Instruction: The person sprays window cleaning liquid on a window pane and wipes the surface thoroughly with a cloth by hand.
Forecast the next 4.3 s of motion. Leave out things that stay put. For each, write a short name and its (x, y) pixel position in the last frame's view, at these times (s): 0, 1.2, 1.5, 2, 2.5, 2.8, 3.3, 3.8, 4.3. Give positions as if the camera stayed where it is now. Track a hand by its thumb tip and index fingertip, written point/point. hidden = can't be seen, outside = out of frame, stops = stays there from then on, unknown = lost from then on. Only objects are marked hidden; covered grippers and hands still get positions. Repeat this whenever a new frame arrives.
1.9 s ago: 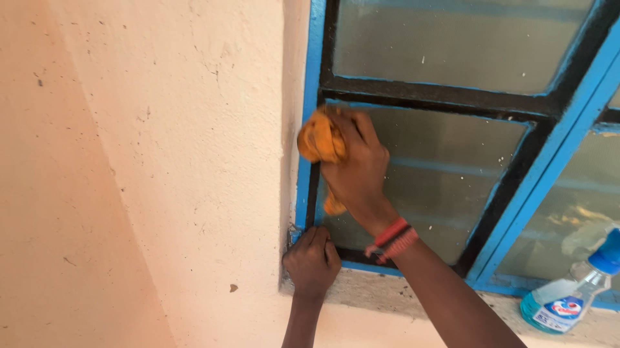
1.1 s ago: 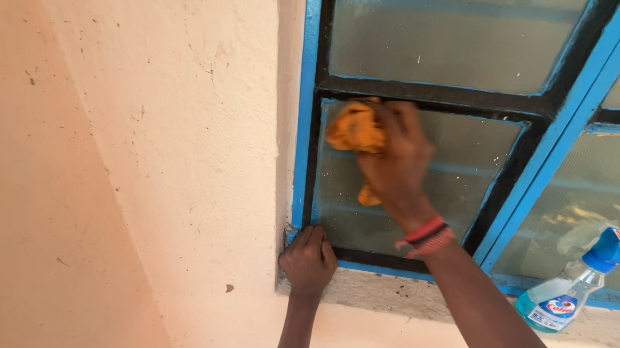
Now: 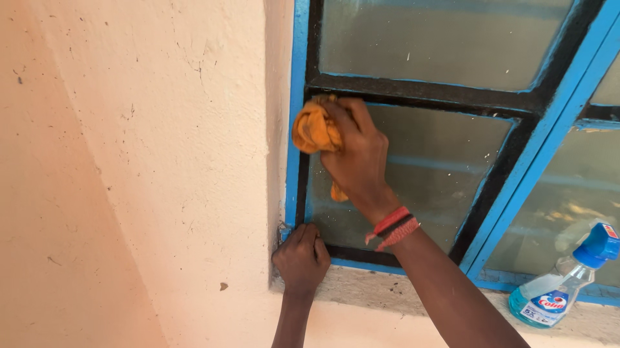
orange cloth: (318, 131) (319, 133) (347, 140) (349, 131) (387, 134) (338, 122) (381, 125) (422, 135) (337, 120)
left hand: (313, 238)/(317, 233) (315, 232)/(311, 213) (347, 173)/(332, 115) (352, 161)/(345, 111) (380, 160)/(376, 114) (360, 147)/(323, 101) (386, 154)/(361, 101) (404, 162)/(405, 111) (343, 147)/(320, 103)
right hand: (330, 141)/(325, 103) (329, 144)/(336, 102) (352, 183)/(355, 118) (437, 166)/(434, 158) (432, 170)/(432, 161) stops

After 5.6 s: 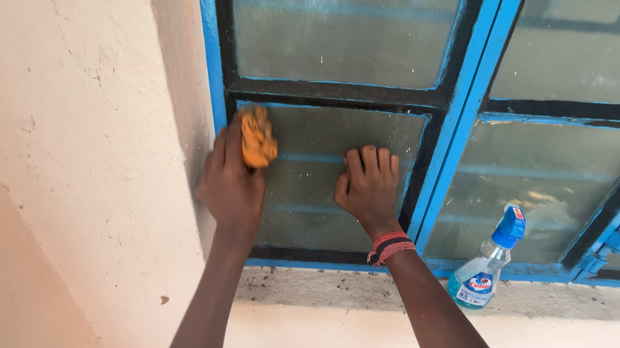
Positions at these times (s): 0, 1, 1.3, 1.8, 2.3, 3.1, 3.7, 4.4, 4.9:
orange cloth: (257, 137) (261, 193) (267, 126) (266, 162) (302, 139) (347, 130) (401, 136) (441, 145) (426, 152)
left hand: (257, 160)/(235, 120) (256, 216)/(246, 180) (262, 150)/(250, 107) (280, 183)/(249, 145) (311, 160)/(282, 120) (339, 153)/(332, 106) (384, 158)/(394, 111) (414, 160)/(432, 119) (405, 172)/(419, 130)
right hand: (352, 169)/(350, 162) (352, 169)/(351, 160) (351, 170)/(350, 162) (350, 170)/(348, 160) (350, 171)/(349, 162) (350, 181)/(353, 172) (366, 208)/(366, 201) (354, 212)/(365, 193) (347, 215)/(365, 193)

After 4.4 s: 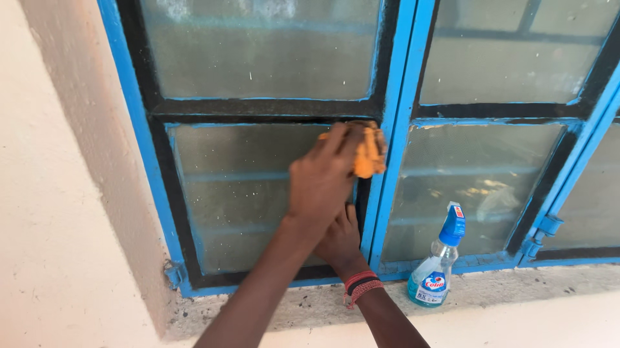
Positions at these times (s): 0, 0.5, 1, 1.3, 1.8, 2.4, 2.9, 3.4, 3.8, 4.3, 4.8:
orange cloth: (367, 150) (354, 158) (358, 160) (356, 164) (359, 153) (340, 171) (303, 170) (267, 166) (225, 207) (193, 202) (181, 169)
left hand: (346, 167)/(354, 126) (339, 179)/(344, 138) (344, 180)/(347, 136) (341, 184)/(348, 142) (344, 175)/(350, 131) (320, 190)/(333, 148) (294, 187)/(292, 150) (262, 182)/(250, 142) (230, 214)/(213, 184) (195, 217)/(169, 186) (189, 187)/(154, 160)
right hand: (299, 224)/(308, 204) (295, 228)/(310, 203) (299, 224)/(307, 204) (298, 226)/(309, 202) (297, 225)/(307, 205) (299, 224)/(309, 206) (312, 222)/(310, 212) stops

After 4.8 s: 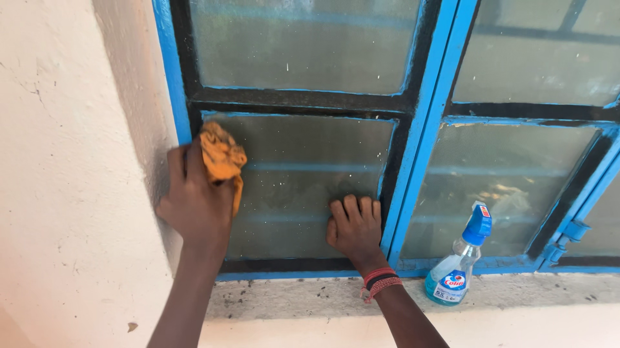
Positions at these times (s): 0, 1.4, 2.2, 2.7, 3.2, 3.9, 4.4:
orange cloth: (222, 155) (257, 203) (292, 195) (302, 207) (310, 220) (340, 198) (366, 200)
left hand: (227, 172)/(198, 143) (259, 212)/(241, 183) (288, 209)/(279, 176) (295, 212)/(290, 186) (299, 226)/(300, 200) (322, 208)/(340, 177) (346, 212)/(366, 180)
right hand: (338, 215)/(335, 205) (338, 214)/(336, 203) (337, 215)/(336, 204) (338, 217)/(337, 206) (339, 220)/(338, 207) (320, 249)/(318, 238) (316, 251)/(318, 244)

